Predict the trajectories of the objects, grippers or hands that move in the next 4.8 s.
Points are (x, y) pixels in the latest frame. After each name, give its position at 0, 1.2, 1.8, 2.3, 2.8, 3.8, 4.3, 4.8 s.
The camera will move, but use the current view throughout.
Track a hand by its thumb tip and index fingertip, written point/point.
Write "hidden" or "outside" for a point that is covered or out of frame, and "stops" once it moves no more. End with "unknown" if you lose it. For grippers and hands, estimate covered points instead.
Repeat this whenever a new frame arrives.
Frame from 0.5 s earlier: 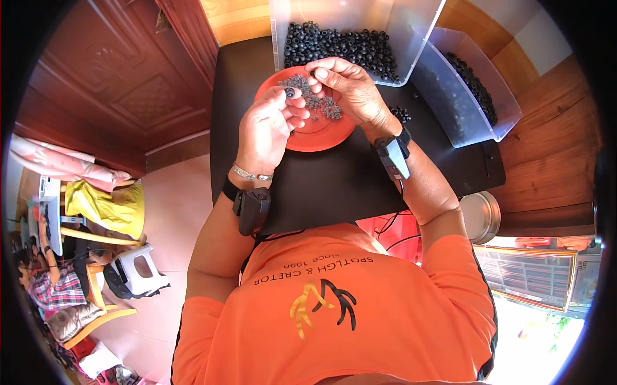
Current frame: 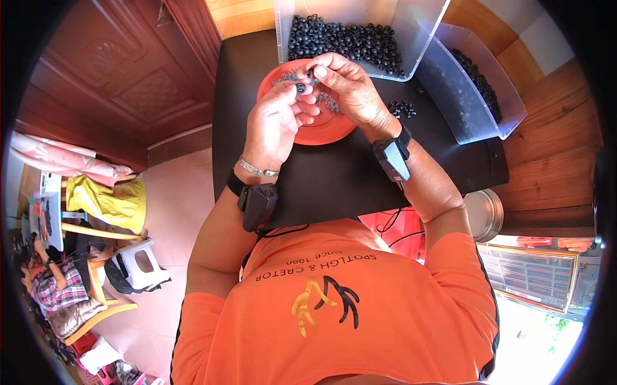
left hand: (288, 87)/(303, 87) (295, 90)/(313, 94) (287, 87)/(303, 82) (286, 87)/(303, 85) (284, 84)/(302, 89) (259, 82)/(271, 83) (258, 83)/(268, 84) (265, 83)/(276, 85)
right hand: (320, 69)/(308, 71) (318, 85)/(301, 86) (301, 102)/(295, 82) (300, 99)/(299, 85) (485, 38)/(491, 33) (363, 79)/(362, 75) (342, 46)/(339, 40) (357, 58)/(355, 56)

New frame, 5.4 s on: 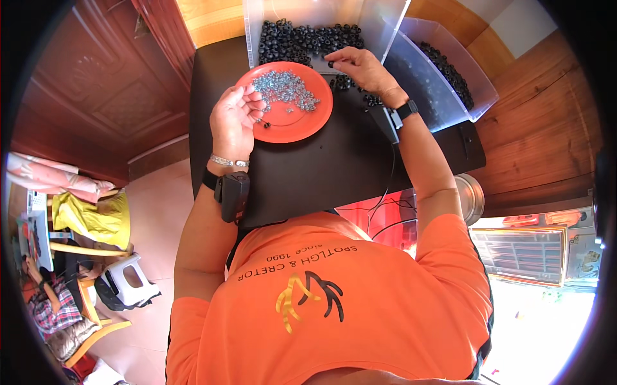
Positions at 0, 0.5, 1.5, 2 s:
small black plastic bead: (331, 64) (285, 96) (285, 97) (243, 81)
left hand: (240, 87)/(251, 88) (272, 93)/(283, 94) (274, 96)/(286, 97) (233, 83)/(246, 84)
right hand: (335, 67)/(329, 61) (292, 102)/(282, 91) (292, 104)/(285, 90) (296, 106)/(290, 98)

